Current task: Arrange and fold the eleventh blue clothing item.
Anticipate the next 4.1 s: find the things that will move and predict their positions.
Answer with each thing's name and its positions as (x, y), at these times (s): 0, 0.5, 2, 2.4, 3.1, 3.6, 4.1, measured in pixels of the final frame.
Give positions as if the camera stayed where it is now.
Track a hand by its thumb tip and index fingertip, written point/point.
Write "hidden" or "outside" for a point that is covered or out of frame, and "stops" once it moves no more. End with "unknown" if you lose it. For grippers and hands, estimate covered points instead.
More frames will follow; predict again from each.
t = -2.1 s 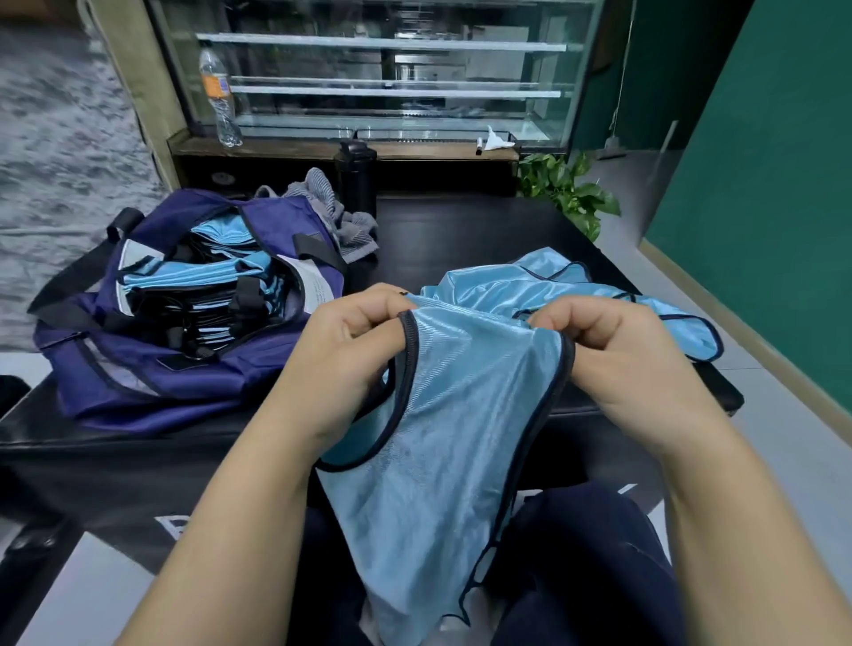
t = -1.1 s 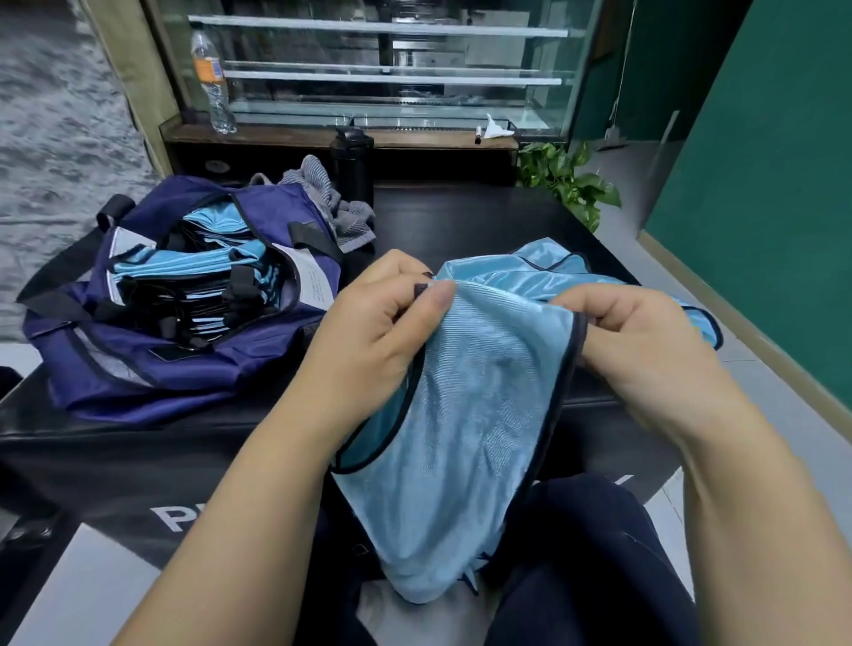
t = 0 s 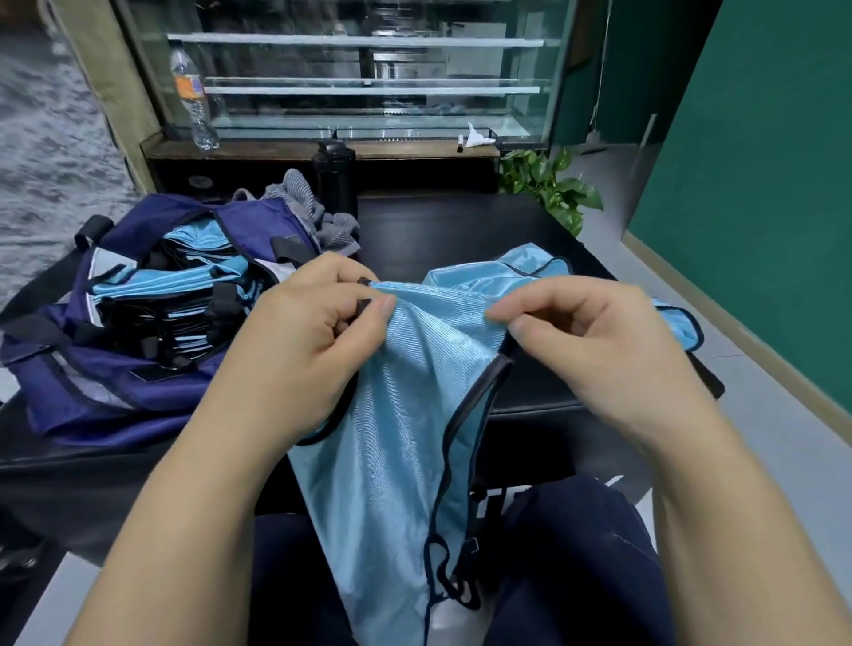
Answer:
light blue vest with black trim: (397, 433) (405, 436) (472, 460) (459, 437) (483, 368) (437, 325) (425, 320)
left hand: (386, 291)/(369, 335) (405, 299)/(384, 345) (470, 231)/(448, 253) (400, 401)/(326, 363) (368, 241)/(380, 191) (358, 278)/(365, 269) (370, 276)/(379, 256)
right hand: (502, 319)/(483, 319) (475, 334)/(495, 348) (475, 145)/(476, 191) (669, 24)/(643, 85) outside (484, 114)/(496, 140) (449, 161)/(455, 173)

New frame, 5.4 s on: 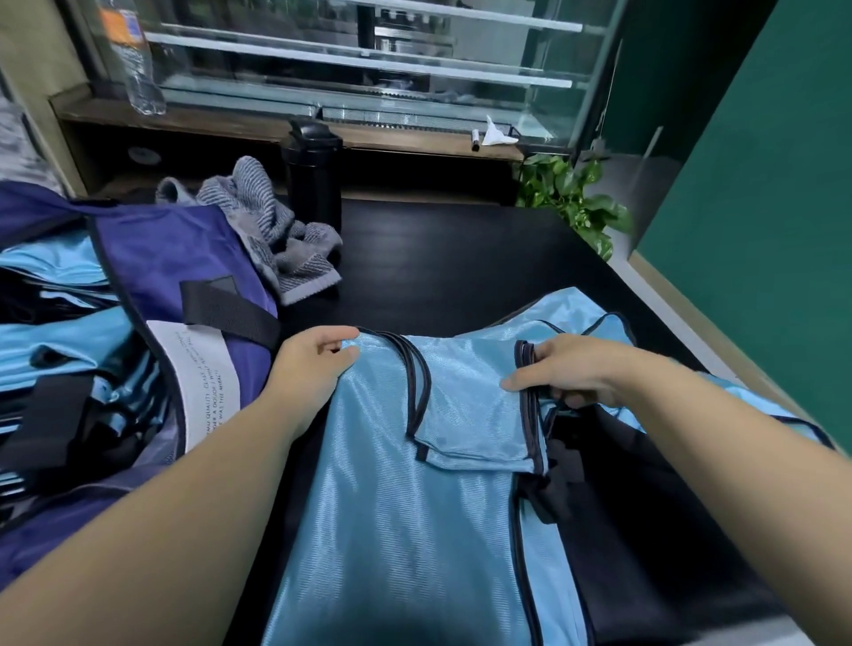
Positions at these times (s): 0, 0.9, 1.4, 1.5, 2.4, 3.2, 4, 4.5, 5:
light blue vest with black trim: (426, 493) (437, 487) (440, 585) (440, 596) (443, 591) (429, 569) (440, 564) (446, 556) (440, 485)
left hand: (357, 349)/(356, 332) (312, 296)/(342, 272) (293, 538)/(347, 527) (337, 551)/(366, 539) (516, 498)/(506, 419) (562, 550)/(546, 453) (423, 384)/(433, 383) (419, 423)/(400, 413) (358, 321)/(347, 325)
right hand: (499, 386)/(527, 383) (529, 314)/(538, 308) (581, 541)/(535, 499) (597, 540)/(541, 501) (521, 465)/(510, 439) (594, 414)/(603, 407) (541, 403)/(535, 401) (524, 429)/(543, 409) (561, 352)/(555, 331)

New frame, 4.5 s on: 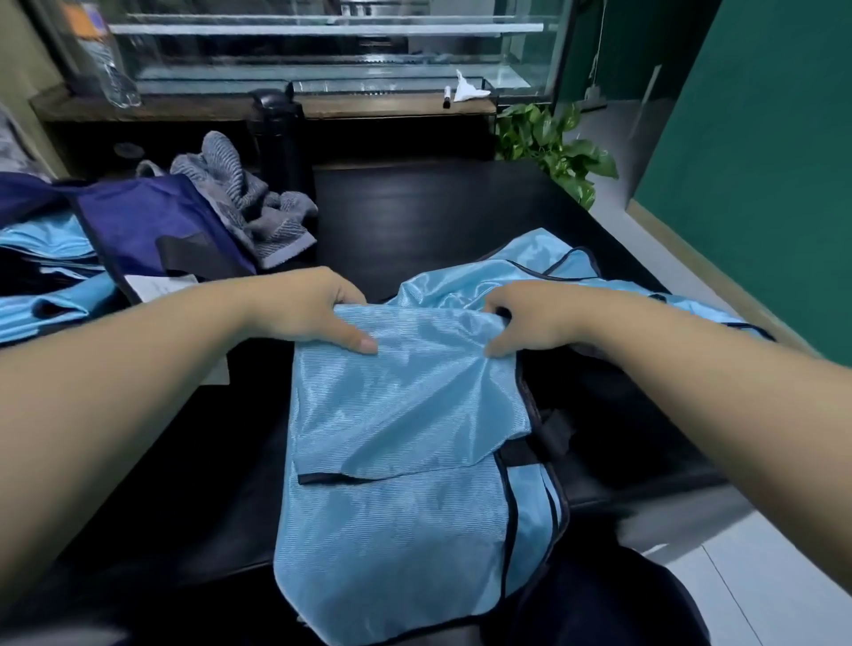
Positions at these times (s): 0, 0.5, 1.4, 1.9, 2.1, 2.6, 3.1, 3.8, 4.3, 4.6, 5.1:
light blue vest with black trim: (413, 459) (399, 397) (392, 509) (393, 493) (381, 473) (375, 479) (390, 466) (392, 492) (404, 480) (415, 469) (412, 479)
light blue vest with black trim: (552, 273) (552, 273) (552, 273) (552, 273) (552, 273) (552, 273) (546, 327) (531, 310) (556, 302) (550, 314) (550, 314)
left hand: (379, 349)/(363, 343) (312, 260)/(302, 264) (381, 452)/(372, 443) (386, 388)/(372, 395) (320, 388)/(303, 414) (275, 641)/(315, 528) (308, 560)/(374, 485) (269, 611)/(365, 523) (304, 535)/(375, 474) (337, 532)/(360, 513) (332, 513)/(336, 490)
right hand: (481, 351)/(495, 331) (497, 271)/(491, 252) (437, 569)/(436, 498) (475, 470)/(453, 464) (476, 414)/(423, 392) (488, 575)/(477, 514) (487, 443)/(513, 467) (580, 367)/(568, 341) (517, 400)/(488, 337) (382, 608)/(378, 490) (490, 479)/(493, 509)

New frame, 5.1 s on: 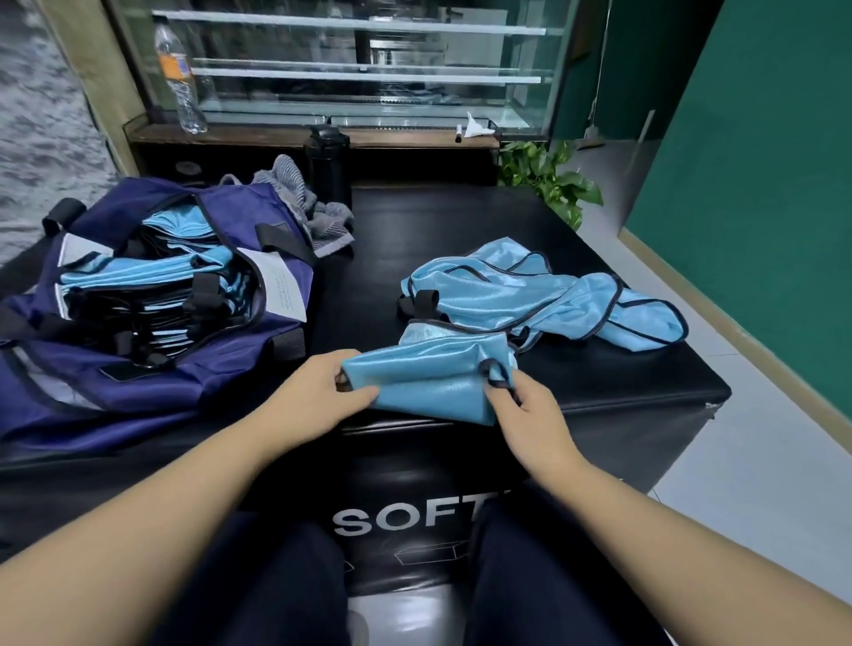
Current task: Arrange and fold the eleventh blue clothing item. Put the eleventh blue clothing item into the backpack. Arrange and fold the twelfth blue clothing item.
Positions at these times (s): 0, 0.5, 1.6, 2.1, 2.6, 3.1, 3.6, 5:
light blue vest with black trim: (433, 377) (457, 382) (283, 321) (160, 258) (159, 245) (174, 265) (162, 264) (144, 258)
left hand: (381, 392)/(384, 380) (411, 355)/(381, 359) (297, 292)/(269, 262) (100, 241)/(81, 239) (180, 254)/(176, 253) (185, 270)/(195, 258) (199, 265)/(212, 258) (367, 348)/(368, 309)
right hand: (483, 382)/(485, 401) (504, 359)/(515, 382) (321, 265)/(325, 275) (218, 234)/(239, 230) (182, 251)/(191, 246) (209, 282)/(226, 261) (275, 251)/(275, 249) (500, 340)/(489, 326)

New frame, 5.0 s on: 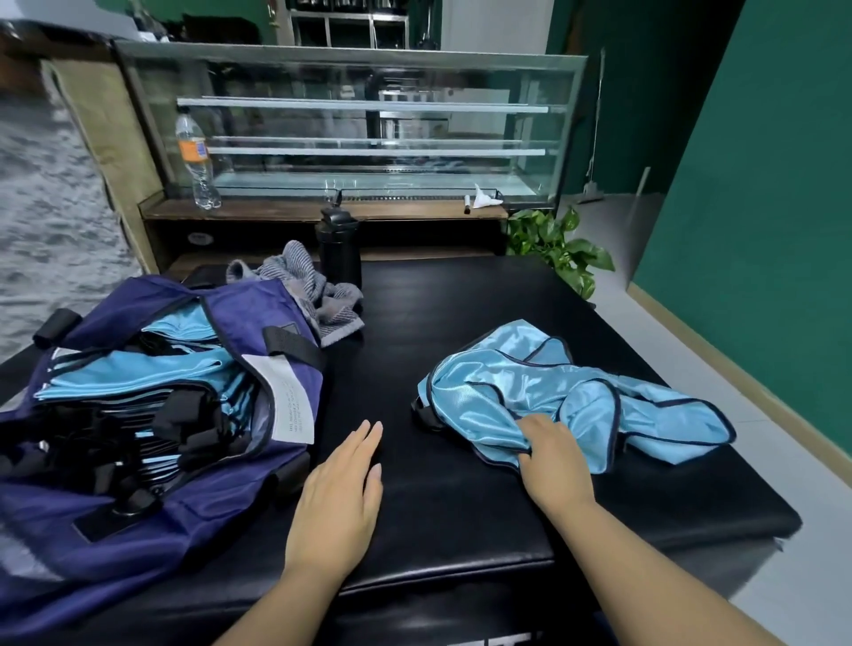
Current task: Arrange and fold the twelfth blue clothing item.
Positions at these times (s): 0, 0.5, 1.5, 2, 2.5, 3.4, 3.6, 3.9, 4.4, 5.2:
light blue vest with black trim: (559, 400) (511, 431) (462, 508) (427, 518) (431, 532) (432, 549) (431, 564) (420, 592) (418, 629) outside
left hand: (379, 467)/(380, 420) (429, 515)/(436, 452) (361, 527)/(362, 562) (210, 499)/(217, 506) (263, 531)/(277, 544) (369, 576)/(349, 527) (366, 564)/(363, 598) (367, 571)/(372, 593) outside (387, 597)/(388, 534)
right hand: (526, 448)/(512, 429) (498, 507)/(465, 485) (496, 527)/(502, 499) (591, 507)/(594, 530) (572, 496)/(542, 414) (503, 558)/(512, 592) (476, 547)/(479, 554) (436, 556)/(461, 518) (508, 465)/(534, 496) (568, 564)/(597, 542)

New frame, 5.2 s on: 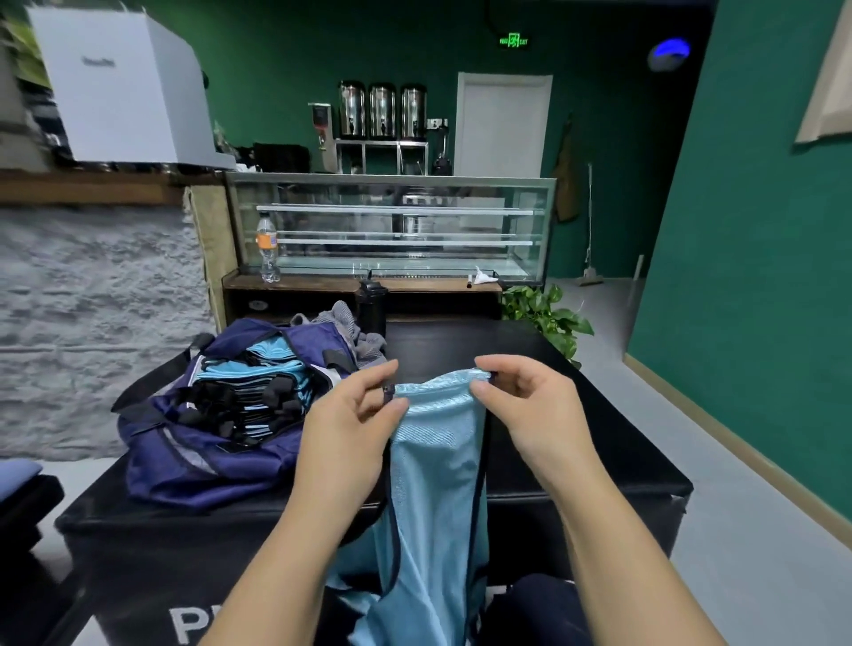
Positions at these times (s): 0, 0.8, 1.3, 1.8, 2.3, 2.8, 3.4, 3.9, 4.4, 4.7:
light blue vest with black trim: (429, 526) (440, 580) (428, 530) (420, 591) outside (442, 609) (472, 604) (471, 594) (481, 592) (476, 601)
left hand: (404, 398)/(406, 369) (429, 357)/(413, 373) (398, 479)/(397, 459) (351, 426)/(326, 457) (429, 387)/(401, 427) (402, 373)/(411, 392) (395, 381)/(423, 393) (408, 455)/(439, 364) (416, 480)/(441, 360) (417, 485)/(423, 343)
right hand: (469, 383)/(472, 362) (444, 383)/(459, 405) (487, 275)/(480, 284) (512, 363)/(497, 381) (383, 482)/(396, 468) (433, 414)/(429, 439) (503, 394)/(507, 443) (496, 404)/(489, 370) (489, 456)/(475, 399) (535, 366)/(520, 400)

